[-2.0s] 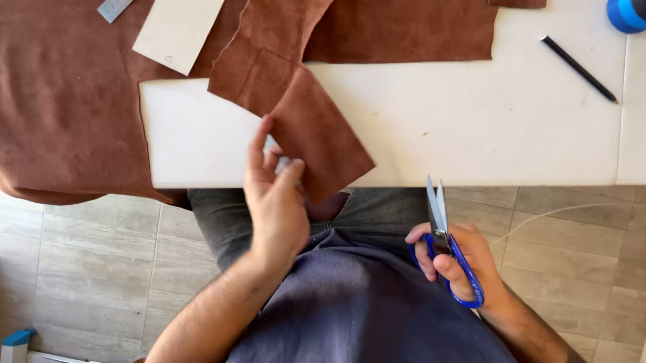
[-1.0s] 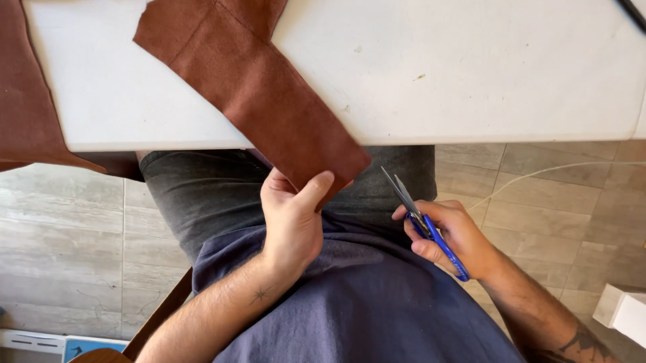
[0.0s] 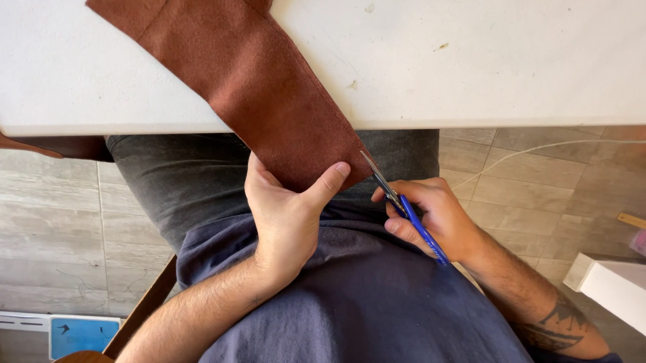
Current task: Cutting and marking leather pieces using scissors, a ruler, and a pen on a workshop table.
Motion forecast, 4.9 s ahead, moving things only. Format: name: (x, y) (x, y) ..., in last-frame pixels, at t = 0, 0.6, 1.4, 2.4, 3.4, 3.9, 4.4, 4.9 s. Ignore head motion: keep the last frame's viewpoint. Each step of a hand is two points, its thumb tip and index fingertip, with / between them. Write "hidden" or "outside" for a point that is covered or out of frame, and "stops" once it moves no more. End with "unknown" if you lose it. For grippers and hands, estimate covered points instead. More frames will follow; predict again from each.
blue-handled scissors: (402, 206) (402, 206) (402, 206) (400, 200) (397, 193) (397, 192) (399, 200) (400, 210)
irregular brown leather piece: (237, 55) (240, 58) (243, 59) (247, 59) (250, 61) (251, 61) (246, 56) (265, 55)
left hand: (344, 163)/(297, 143) (346, 165)/(300, 146) (342, 165)/(302, 144) (335, 158)/(299, 137) (337, 158)/(302, 140) (337, 159)/(302, 139) (307, 156)/(229, 116) (343, 167)/(291, 95)
right hand: (383, 222)/(376, 204) (383, 221)/(378, 207) (387, 220)/(383, 213) (386, 220)/(376, 205) (381, 206)/(380, 201) (378, 205)/(381, 206) (383, 212)/(381, 210) (386, 224)/(379, 217)

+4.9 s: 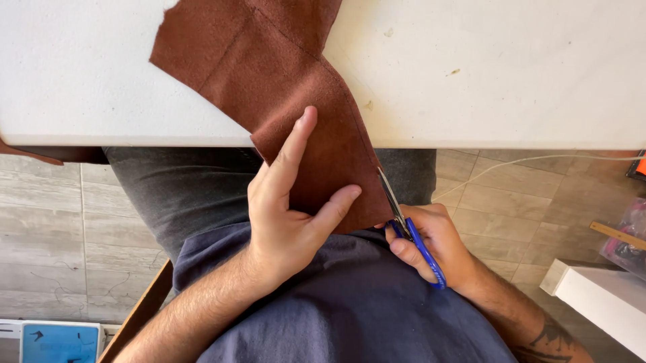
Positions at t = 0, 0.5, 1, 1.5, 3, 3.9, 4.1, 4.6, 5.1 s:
blue-handled scissors: (405, 227) (400, 217) (401, 216) (401, 216) (401, 230) (395, 220) stops
irregular brown leather piece: (283, 76) (298, 82) (299, 84) (299, 84) (299, 74) (304, 81) (302, 81) (302, 81) (303, 72)
left hand: (353, 186)/(307, 116) (356, 190)/(319, 127) (360, 191)/(317, 125) (359, 190)/(319, 124) (349, 174)/(291, 105) (350, 180)/(297, 113) (350, 180)/(297, 113) (349, 179)/(295, 111) (327, 154)/(265, 72)
right hand: (393, 242)/(382, 233) (385, 235)/(389, 231) (385, 231)/(388, 228) (383, 227)/(392, 237) (390, 246)/(371, 228) (380, 234)/(370, 224) (380, 234)/(370, 225) (378, 231)/(371, 228) (377, 235)/(369, 230)

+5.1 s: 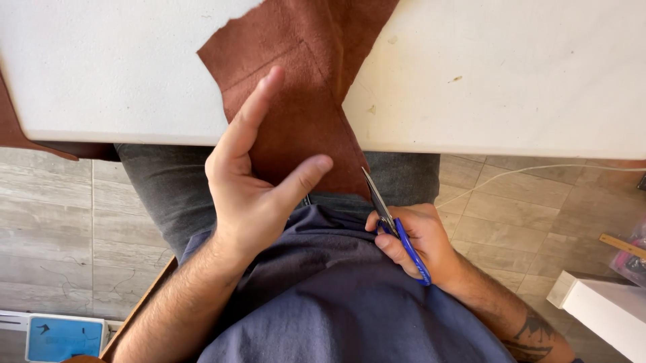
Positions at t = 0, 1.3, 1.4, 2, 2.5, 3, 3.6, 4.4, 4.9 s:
blue-handled scissors: (393, 225) (388, 218) (388, 218) (388, 218) (388, 214) (386, 211) (386, 211) (382, 211) (385, 204)
irregular brown leather piece: (308, 76) (307, 82) (307, 82) (307, 81) (314, 80) (317, 79) (316, 80) (314, 76) (326, 81)
left hand: (329, 155)/(271, 75) (339, 173)/(274, 97) (339, 173)/(274, 95) (338, 173)/(272, 93) (346, 184)/(282, 99) (345, 186)/(285, 101) (343, 184)/(284, 102) (340, 187)/(273, 99) (347, 193)/(291, 109)
right hand: (378, 237)/(370, 232) (372, 232)/(365, 223) (372, 233)/(366, 223) (372, 229)/(367, 227) (374, 231)/(362, 221) (371, 224)/(360, 217) (368, 222)/(362, 219) (367, 227)/(357, 218) (368, 219)/(373, 227)

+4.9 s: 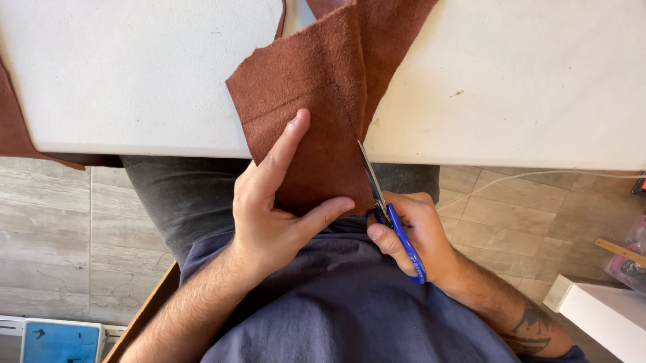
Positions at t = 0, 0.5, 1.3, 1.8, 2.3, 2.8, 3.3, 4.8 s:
blue-handled scissors: (388, 212) (387, 212) (386, 206) (385, 207) (387, 197) (385, 194) (388, 189) (423, 228)
irregular brown leather piece: (331, 93) (331, 93) (337, 94) (337, 95) (342, 93) (343, 90) (351, 89) (368, 106)
left hand: (351, 201)/(297, 120) (351, 202)/(296, 117) (353, 208)/(304, 124) (352, 208)/(304, 122) (352, 206)/(311, 128) (352, 206)/(312, 129) (354, 212)/(321, 138) (312, 213)/(299, 124)
right hand: (371, 227)/(376, 234) (369, 222)/(370, 229) (369, 221)/(372, 227) (368, 217)/(381, 236) (371, 215)/(382, 222) (367, 204)/(381, 226) (369, 202)/(383, 225) (424, 263)/(397, 236)

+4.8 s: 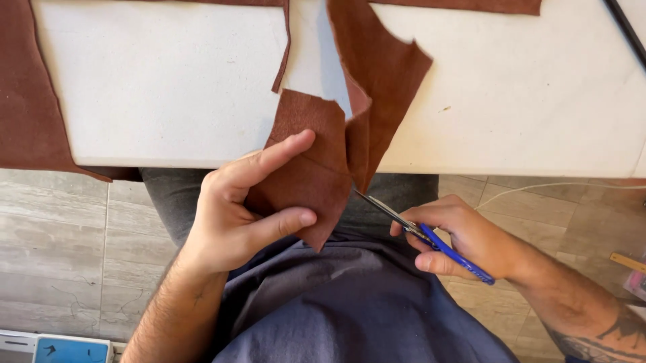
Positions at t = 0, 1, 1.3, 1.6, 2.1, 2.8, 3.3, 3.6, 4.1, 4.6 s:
blue-handled scissors: (419, 232) (402, 225) (402, 225) (400, 224) (399, 223) (400, 223) (392, 222) (386, 217) stops
irregular brown leather piece: (363, 121) (373, 135) (374, 135) (373, 135) (372, 136) (374, 134) (374, 134) (372, 132) (369, 131) (354, 122)
left hand: (314, 217)/(303, 137) (317, 244)/(319, 160) (316, 231)/(317, 153) (316, 230)/(318, 153) (314, 229)/(319, 154) (312, 232)/(304, 141) (300, 182)/(276, 112) (303, 185)/(275, 115) (303, 191)/(279, 117) (302, 193)/(278, 117)
right hand: (419, 263)/(395, 241) (398, 255)/(375, 233) (395, 252)/(378, 231) (393, 250)/(380, 233) (391, 246)/(386, 235) (390, 243)/(393, 236) (384, 248)/(378, 233) (376, 241)/(371, 225) (372, 235)/(376, 220) (367, 235)/(376, 225)

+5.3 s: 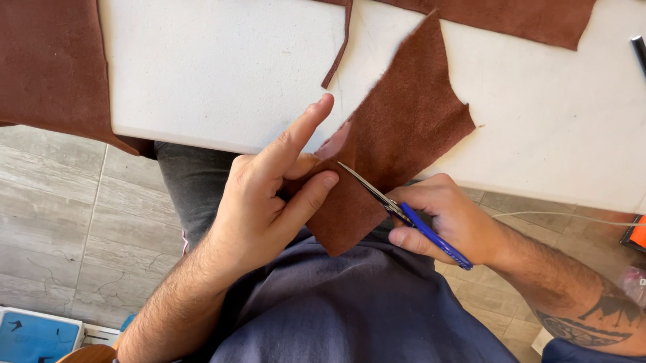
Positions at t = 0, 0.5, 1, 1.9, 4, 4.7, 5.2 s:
blue-handled scissors: (402, 212) (399, 219) (399, 220) (393, 217) (439, 249) (451, 241) (457, 249)
irregular brown leather piece: (406, 121) (404, 119) (403, 120) (402, 119) (440, 139) stops
left hand: (331, 174)/(322, 98) (330, 180)/(347, 128) (329, 182)/(348, 124) (336, 188)/(345, 116) unknown
right hand: (394, 235)/(387, 222) (390, 242)/(374, 220) (389, 239)/(377, 220) (386, 239)/(371, 220) (435, 259)/(405, 248) (448, 252)/(420, 241) (455, 259)/(427, 247)

